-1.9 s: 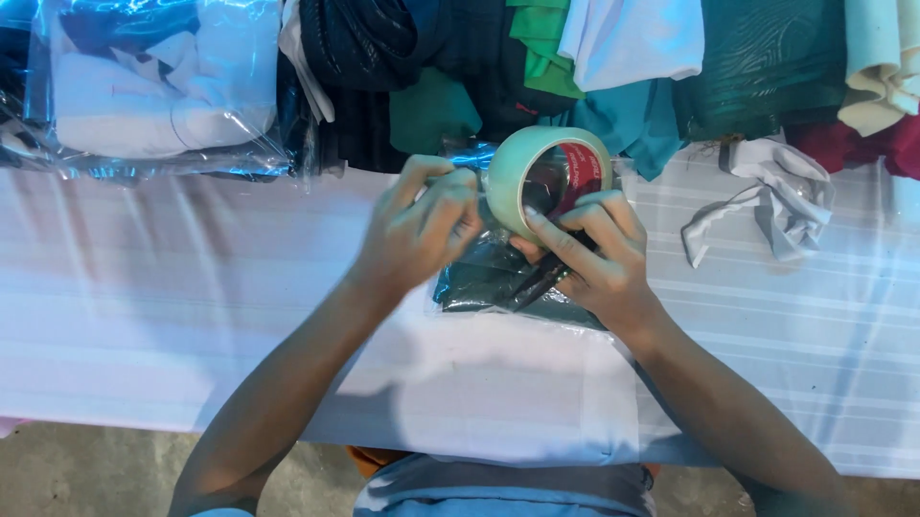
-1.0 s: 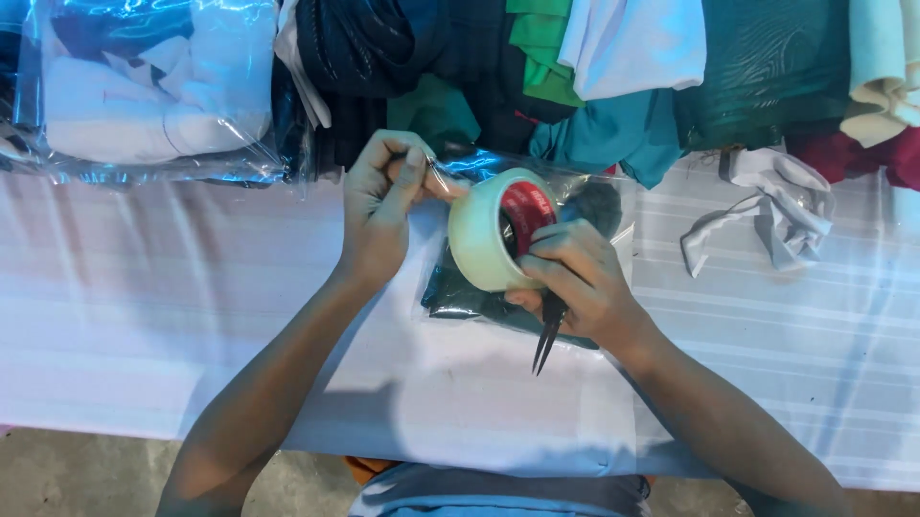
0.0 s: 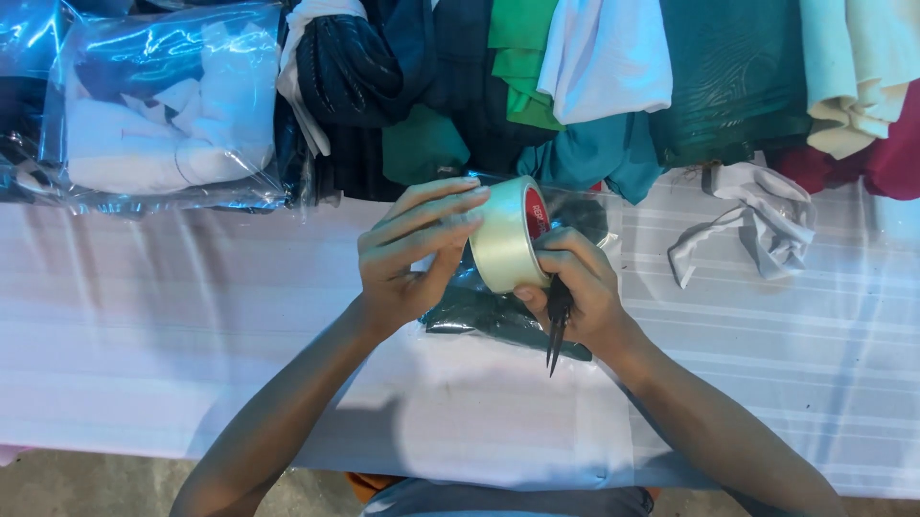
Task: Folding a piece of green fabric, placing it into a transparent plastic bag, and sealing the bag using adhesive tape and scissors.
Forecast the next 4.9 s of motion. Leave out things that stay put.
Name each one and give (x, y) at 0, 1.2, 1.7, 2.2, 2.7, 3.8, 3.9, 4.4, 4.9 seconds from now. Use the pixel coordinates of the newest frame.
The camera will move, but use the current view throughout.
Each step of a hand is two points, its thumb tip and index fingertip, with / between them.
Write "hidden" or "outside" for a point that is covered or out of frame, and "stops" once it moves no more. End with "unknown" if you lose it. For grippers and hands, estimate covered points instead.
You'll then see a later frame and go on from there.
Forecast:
black thread snips: (558, 316) (556, 311) (554, 303) (655, 202) (640, 196) (593, 202) (590, 201) (579, 202) (567, 201)
left hand: (473, 238)/(481, 216) (478, 186)/(494, 155) (511, 178)/(528, 103) (517, 246)/(546, 152) (522, 203)/(541, 146) (531, 216)/(549, 164) stops
right hand: (518, 283)/(529, 270) (514, 278)/(528, 267) (515, 285)/(523, 260) (676, 215)/(622, 196) (613, 223)/(607, 188) (562, 218)/(557, 183) (560, 219)/(554, 180) (551, 221)/(538, 177) (535, 219)/(521, 184)

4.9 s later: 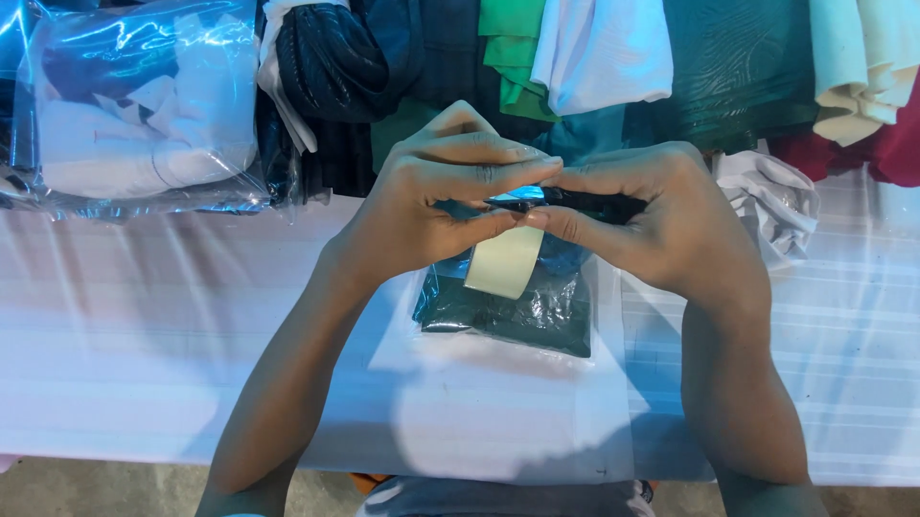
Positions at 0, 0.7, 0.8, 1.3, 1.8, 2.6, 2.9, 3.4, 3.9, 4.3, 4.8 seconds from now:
black thread snips: (566, 201) (684, 172) (729, 120) (713, 119) (867, 139) (916, 205) (873, 202) (834, 209) (827, 211) (880, 219) (737, 218)
piece of clear tape: hidden (523, 124) (529, 127) (536, 133) (707, 161) (851, 179) (852, 165) (814, 158) (801, 165) (849, 171) (689, 187)
left hand: (531, 221)/(550, 165) (523, 216)/(537, 127) (527, 222)/(544, 135) (535, 225)/(553, 143) (527, 221)/(548, 134) (525, 221)/(551, 148) (526, 220)/(552, 161) (529, 219)/(552, 166) (528, 221)/(553, 172) stops
right hand: (533, 221)/(518, 183) (622, 201)/(655, 200) (620, 164)/(691, 171) (566, 153)/(650, 156) (733, 159)/(811, 164) (865, 199)/(888, 209) (861, 177)/(824, 199) (813, 186)/(799, 193) (801, 194)/(793, 196) (847, 192)/(848, 195) (708, 212)/(719, 222)

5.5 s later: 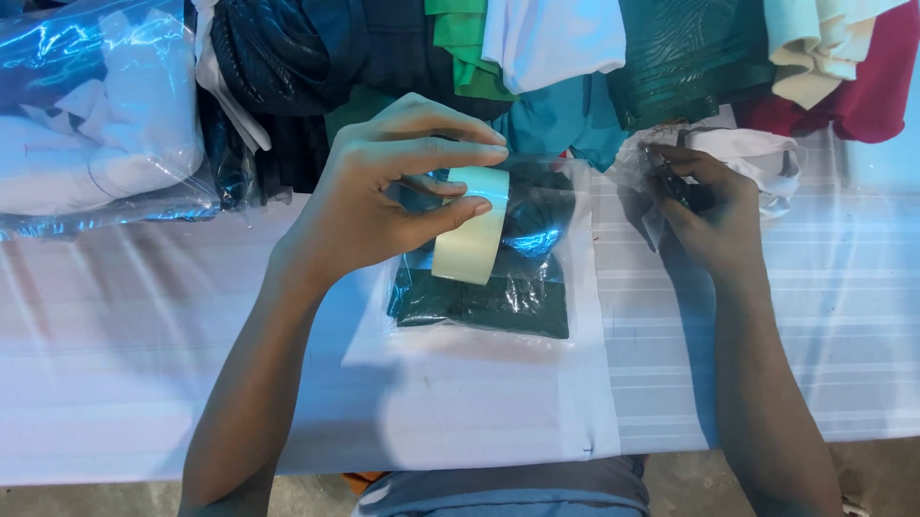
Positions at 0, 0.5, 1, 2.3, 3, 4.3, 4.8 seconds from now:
black thread snips: (684, 188) (689, 185) (646, 206) (709, 163) (698, 165) stops
right hand: (656, 187)/(655, 178) (661, 184)/(668, 159) (605, 221)/(628, 182) (671, 166)/(694, 156) (661, 172)/(678, 168) (646, 187)/(679, 175) (652, 175)/(682, 178)

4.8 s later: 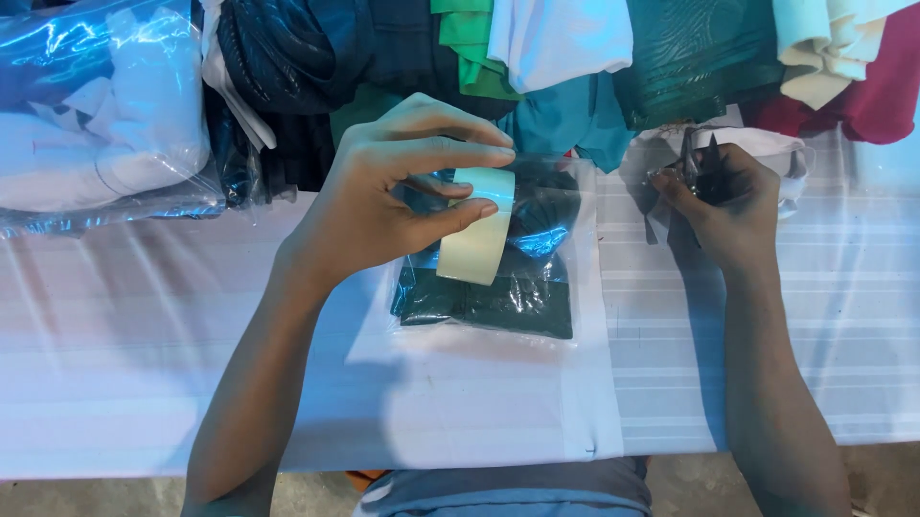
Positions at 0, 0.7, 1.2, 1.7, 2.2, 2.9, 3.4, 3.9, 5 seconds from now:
black thread snips: (703, 169) (711, 168) (696, 171) (689, 173) (716, 165) (717, 170) (700, 202) (638, 133) (559, 150)
left hand: (492, 209)/(510, 159) (493, 208)/(511, 159) (494, 209)/(511, 157) (494, 210)/(511, 158) (494, 208)/(511, 156) (493, 209)/(510, 158) (493, 211)/(497, 112) (492, 214)/(478, 84) (486, 208)/(482, 99)
right hand: (659, 175)/(689, 178) (673, 169)/(681, 180) (648, 191)/(666, 185) (644, 190)/(659, 174) (669, 173)/(711, 162) (670, 168)/(705, 145) (712, 201)/(694, 197) (530, 192)/(573, 122) (491, 216)/(554, 179)

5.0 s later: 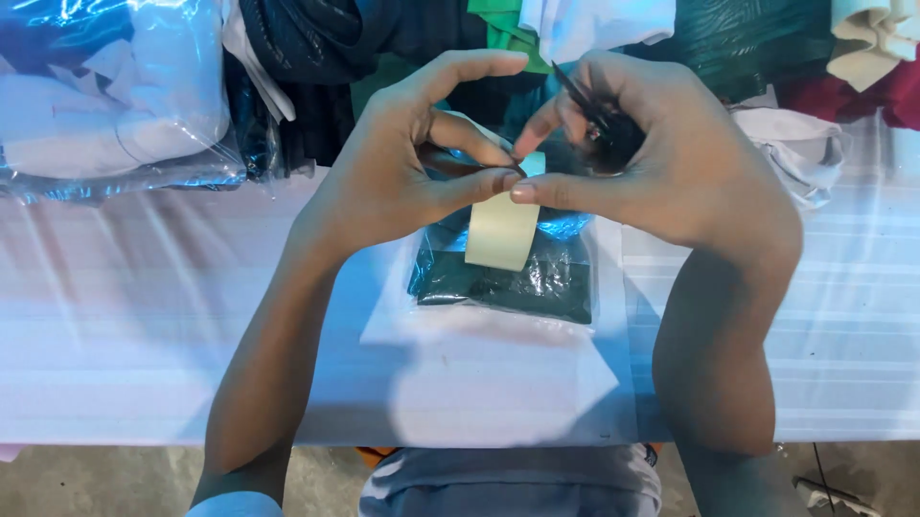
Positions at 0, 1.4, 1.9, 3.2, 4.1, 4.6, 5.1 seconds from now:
roll of clear adhesive tape: (505, 211) (528, 200) (523, 205) (528, 202) (530, 206) (531, 207) (537, 210)
black thread snips: (599, 119) (616, 100) (615, 86) hidden (618, 116) (625, 114) (628, 120)
left hand: (516, 182)/(519, 64) (535, 243)/(521, 104) (531, 251)/(540, 177) (531, 244)/(546, 181) (531, 245)/(551, 184) (536, 243)/(504, 176) (534, 257)/(555, 91)
right hand: (523, 189)/(592, 150) (553, 143)/(606, 125) (552, 135)/(598, 109) (602, 127)/(602, 111) (552, 166)/(560, 161) (564, 154)/(573, 157) (575, 154)/(612, 161)

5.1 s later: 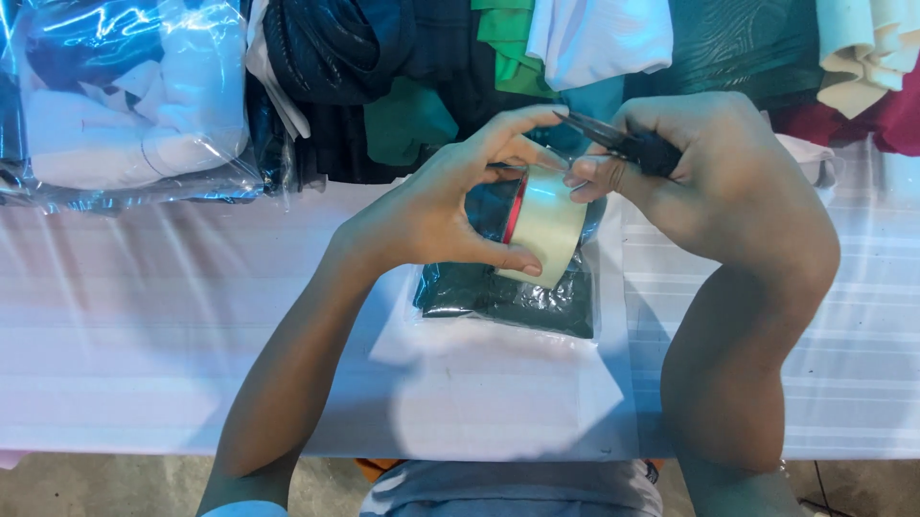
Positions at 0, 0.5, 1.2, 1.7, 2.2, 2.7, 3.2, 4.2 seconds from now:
roll of clear adhesive tape: (542, 227) (547, 231) (551, 237) (551, 245) (546, 243) (539, 244) stops
black thread snips: (628, 144) (657, 117) (685, 122) (678, 146) (743, 118) (659, 219) (705, 196) (642, 213)
left hand: (539, 271)/(560, 116) (549, 305)/(593, 223) (533, 313)/(612, 223) (568, 303)/(616, 223) (559, 295)/(611, 192) (556, 275)/(597, 190) (541, 271)/(584, 165) (548, 255)/(583, 175)
right hand: (578, 174)/(613, 181) (589, 141)/(611, 140) (595, 136)/(614, 135) (594, 171)/(607, 163) (686, 150)/(666, 118) (637, 255)/(638, 222) (639, 275)/(721, 230) (618, 247)/(619, 212)

